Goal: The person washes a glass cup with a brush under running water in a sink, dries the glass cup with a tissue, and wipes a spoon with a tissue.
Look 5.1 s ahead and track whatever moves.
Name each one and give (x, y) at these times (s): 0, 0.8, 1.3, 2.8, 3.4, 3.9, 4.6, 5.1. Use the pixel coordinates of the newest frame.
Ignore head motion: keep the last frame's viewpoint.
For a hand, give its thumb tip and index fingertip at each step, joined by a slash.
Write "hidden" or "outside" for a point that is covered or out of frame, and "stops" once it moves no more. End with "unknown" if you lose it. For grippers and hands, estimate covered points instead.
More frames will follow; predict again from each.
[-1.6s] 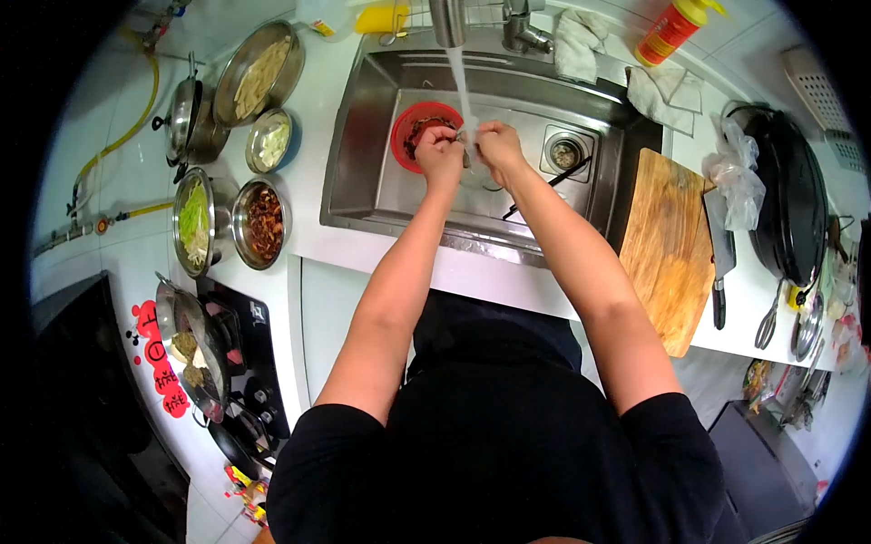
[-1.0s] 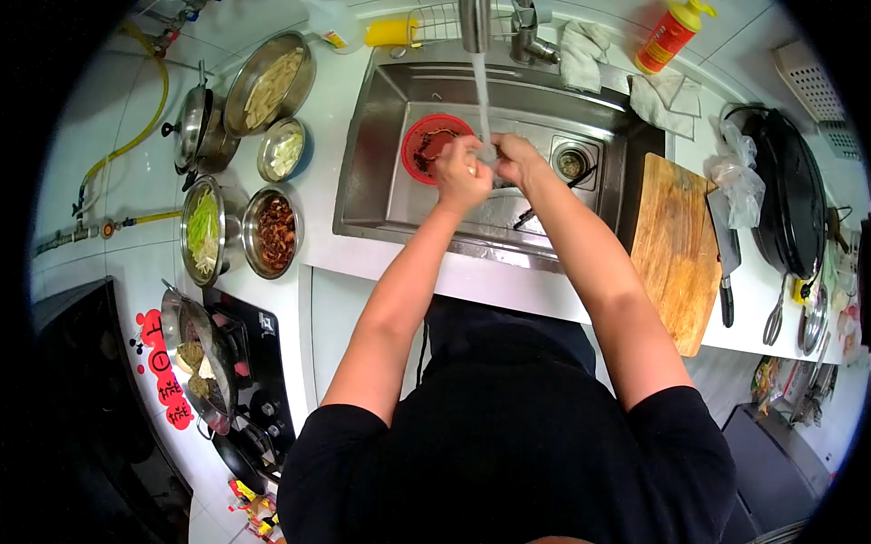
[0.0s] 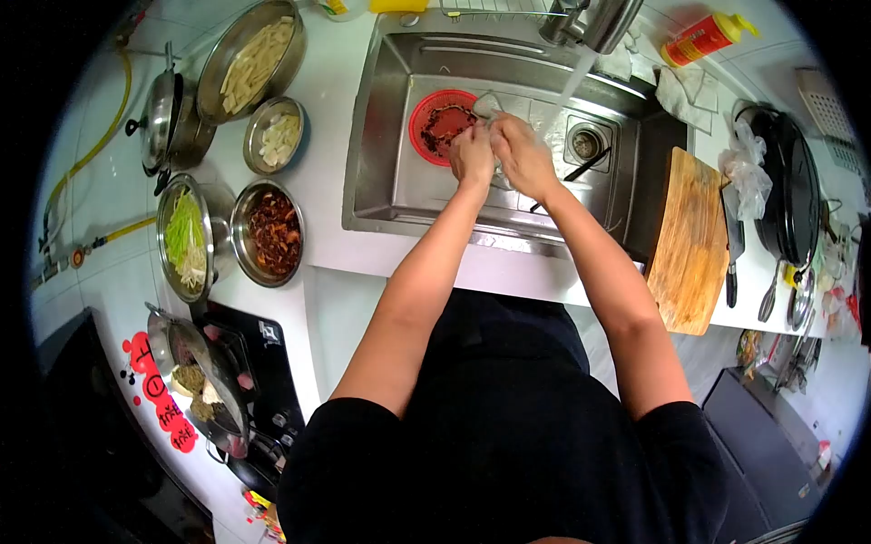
clear glass cup with handle and green logo: (491, 125) (515, 139) (531, 153) (521, 145) (505, 147) (501, 146) (527, 148) (511, 155)
grey dishcloth: (527, 150) (533, 145) (533, 153) hidden (535, 149) (552, 144) (570, 140) (570, 140)
left hand: (477, 122)/(486, 132) (495, 110)/(515, 112) (533, 180)/(534, 127) (496, 111)/(517, 117) (489, 119)/(513, 118) (483, 138)/(495, 133) (516, 133)/(514, 123) (487, 135)/(518, 140)
right hand: (500, 133)/(498, 128) (556, 124)/(534, 124) (552, 129)/(541, 132) (506, 186)/(516, 167) (512, 166)/(514, 145) (517, 129)/(531, 118) (561, 136)/(544, 144) (526, 146)/(524, 154)

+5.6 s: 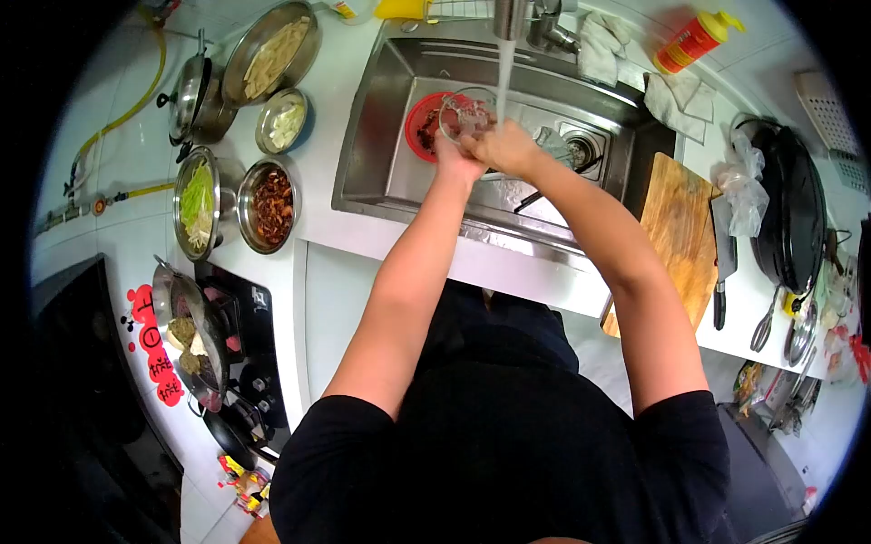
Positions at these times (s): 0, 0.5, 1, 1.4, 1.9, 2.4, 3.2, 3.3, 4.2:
clear glass cup with handle and green logo: (468, 120) (525, 133) (486, 139) (504, 137) (523, 159) (554, 157) (591, 169) (589, 169) (558, 195)
left hand: (445, 122)/(472, 109) (493, 115)/(518, 114) (470, 121)/(475, 114) (479, 128)/(485, 124) (482, 150)/(508, 161) (530, 168)/(538, 183) (546, 202)/(526, 203) (544, 200)/(531, 201) (545, 161)/(554, 180)
right hand: (477, 152)/(475, 144) (530, 170)/(524, 160) (494, 173)/(507, 160) (510, 163)/(516, 153) (541, 57)/(549, 48) (581, 133)/(569, 128) (661, 176)/(648, 114) (661, 183)/(651, 117) (609, 179)/(589, 176)

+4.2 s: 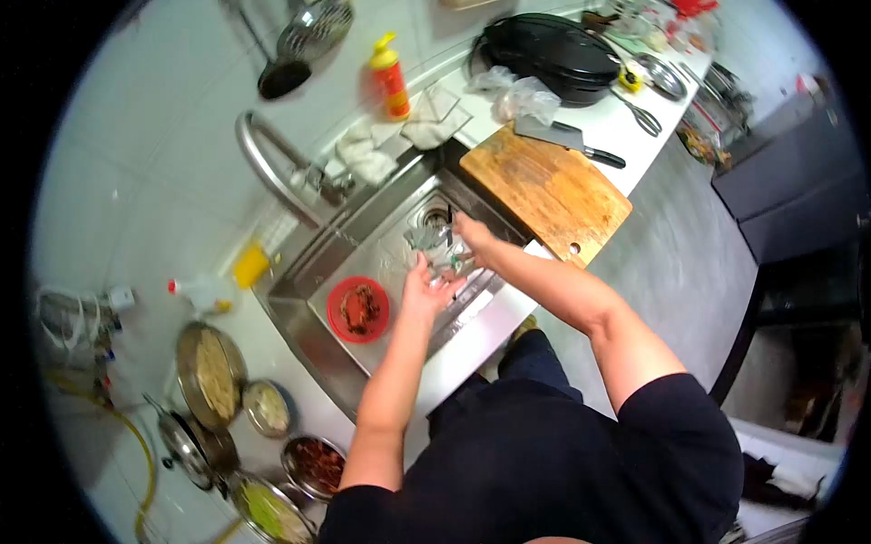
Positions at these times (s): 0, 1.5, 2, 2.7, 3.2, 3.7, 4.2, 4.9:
clear glass cup with handle and green logo: (448, 258) hidden (773, 170) (832, 362) (828, 407) (818, 449) (809, 471) hidden
left hand: (417, 253)/(436, 255) (683, 164)/(655, 154) (781, 163)/(772, 158) (834, 353)/(832, 356) (829, 401)/(825, 403) (821, 444)/(818, 446) (812, 467)/(809, 468) unknown
right hand: (455, 214)/(447, 227) (713, 261)/(708, 238) (800, 284)/(798, 281) (834, 371)/(831, 368) (830, 414)/(828, 413) (783, 472)/(778, 477) (768, 512)/(766, 511) (766, 532)/(763, 533)

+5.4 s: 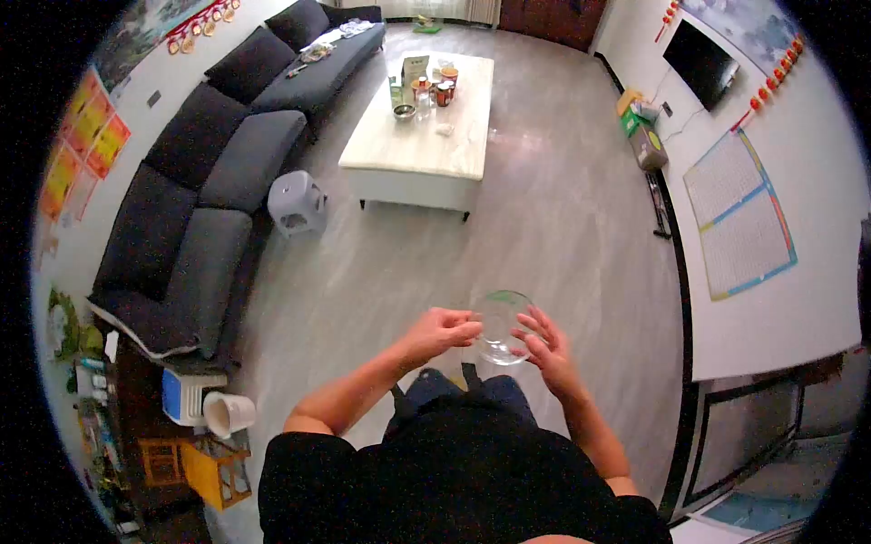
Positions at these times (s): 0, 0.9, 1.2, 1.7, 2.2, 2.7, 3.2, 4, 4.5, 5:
clear glass cup with handle and green logo: (504, 326) (513, 61) (509, 28) (489, 36) (490, 35) (495, 37) (493, 33) (541, 22) (547, 52) (555, 102)
white paper tissues: hidden hidden hidden (441, 50) (443, 34) (457, 56) (447, 31) (542, 34) (550, 81) (573, 180)
left hand: (478, 326)/(480, 331) (503, 62)/(502, 65) (502, 30)/(499, 33) (491, 35)/(490, 36) (493, 34)/(490, 37) (498, 36)/(499, 36) (496, 34)/(496, 36) (543, 24)/(544, 29) (563, 58)/(550, 61) (572, 102)/(573, 120)
right hand: (528, 338)/(529, 310) (527, 54)/(525, 57) (513, 38)/(511, 40) (448, 50)/(441, 45) (446, 29)/(444, 29) (445, 54)/(442, 55) (444, 24)/(436, 18) (540, 24)/(541, 32) (562, 73)/(563, 87) (559, 147)/(561, 169)

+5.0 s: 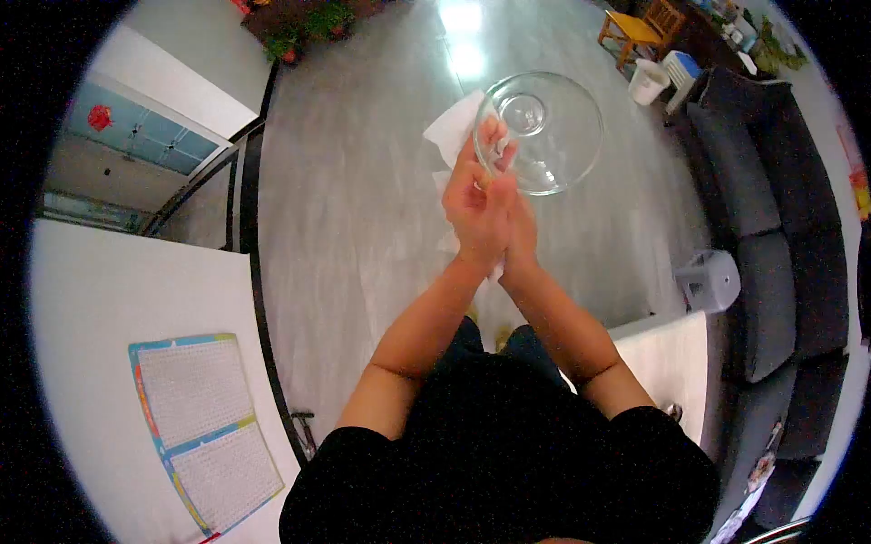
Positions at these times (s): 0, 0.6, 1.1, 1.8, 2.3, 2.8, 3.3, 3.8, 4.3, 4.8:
clear glass cup with handle and green logo: (539, 133) outside outside outside outside outside outside outside outside outside
white paper tissues: (460, 140) outside outside outside outside outside outside stops
left hand: (503, 172)/(492, 130) outside outside outside outside outside outside outside outside outside
right hand: (493, 181)/(479, 176) outside outside outside outside outside outside outside stops

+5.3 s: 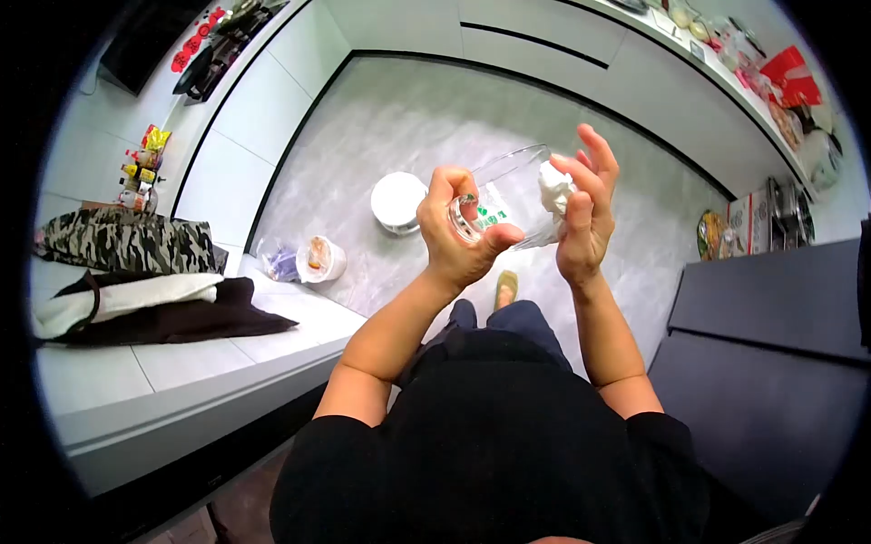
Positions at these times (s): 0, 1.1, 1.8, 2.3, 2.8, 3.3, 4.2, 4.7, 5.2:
clear glass cup with handle and green logo: (508, 201) (527, 36) (505, 20) (515, 31) (500, 5) (507, 2) (512, 46) (503, 31) (519, 63)
white paper tissues: (555, 188) outside outside (555, 13) outside outside (505, 36) (503, 64) (508, 65)
left hand: (525, 244)/(468, 193) (505, 32)/(486, 32) (460, 18)/(462, 19) (465, 21)/(490, 34) (464, 8)/(488, 24) outside/(509, 4) (491, 14)/(527, 23) (503, 46)/(468, 13) (494, 39)/(509, 46)
right hand: (568, 194)/(559, 160) outside outside outside outside (496, 33)/(480, 18) (501, 56)/(497, 23) (515, 73)/(513, 67) (543, 80)/(518, 73)

